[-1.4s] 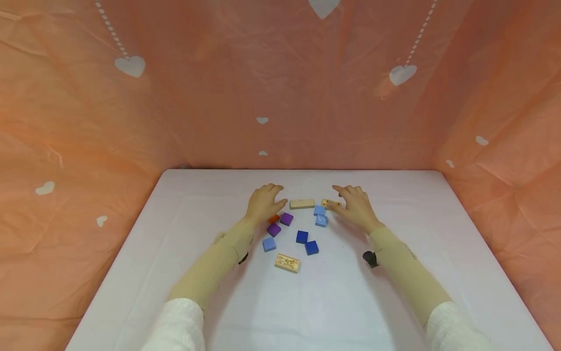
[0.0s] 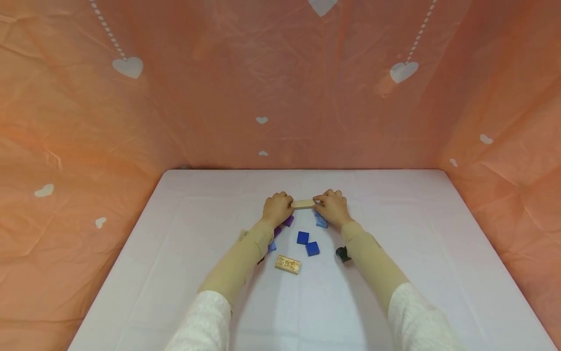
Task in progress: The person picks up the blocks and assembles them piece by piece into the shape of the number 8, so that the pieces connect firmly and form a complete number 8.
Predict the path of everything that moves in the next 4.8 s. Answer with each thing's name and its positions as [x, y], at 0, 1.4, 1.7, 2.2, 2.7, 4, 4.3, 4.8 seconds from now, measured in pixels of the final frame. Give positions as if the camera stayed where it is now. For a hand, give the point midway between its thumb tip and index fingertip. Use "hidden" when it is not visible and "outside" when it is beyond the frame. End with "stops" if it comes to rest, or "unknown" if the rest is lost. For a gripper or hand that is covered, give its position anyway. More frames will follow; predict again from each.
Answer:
plain long wooden block: [303, 204] [301, 213] [301, 215] [301, 221] stops
dark blue square block: [303, 237] [303, 237] [303, 237] [303, 237] [303, 237] [302, 237] [304, 236] [315, 234]
purple square block: [288, 221] [286, 225] [287, 227] [286, 234] stops
left hand: [289, 206] [288, 213] [288, 216] [288, 223] stops
right hand: [310, 203] [309, 213] [309, 216] [310, 222] [310, 223] [302, 239] [303, 238] [314, 235]

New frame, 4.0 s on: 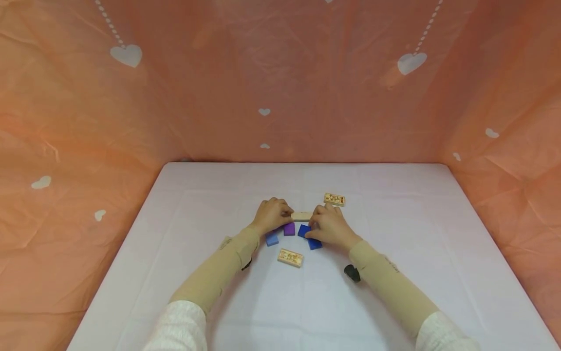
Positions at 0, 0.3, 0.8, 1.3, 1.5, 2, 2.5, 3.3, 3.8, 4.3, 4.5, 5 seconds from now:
dark blue square block: [304, 231] [306, 230] [317, 228] [321, 226] stops
right hand: [305, 233] [306, 232] [316, 229] [322, 227] [322, 227] [322, 226] [322, 223] [325, 212] [324, 212] [322, 208] stops

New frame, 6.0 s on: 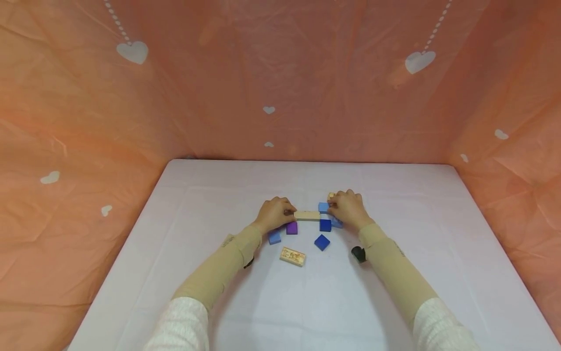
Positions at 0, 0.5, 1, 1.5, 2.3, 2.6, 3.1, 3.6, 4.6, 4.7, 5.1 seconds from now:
left hand: [293, 216] [293, 216] [293, 216] [291, 214] [275, 208] [274, 210] [273, 211] [271, 213] [279, 209] stops

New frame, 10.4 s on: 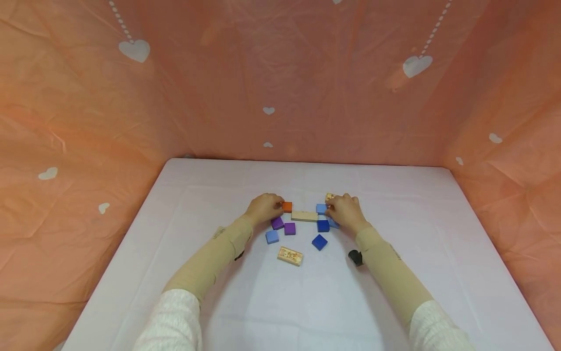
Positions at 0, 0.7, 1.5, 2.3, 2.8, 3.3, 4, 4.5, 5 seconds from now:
left hand: [280, 207] [280, 208] [280, 207] [279, 206] [279, 207] [277, 208] [286, 228] stops
right hand: [322, 209] [322, 209] [320, 223] stops

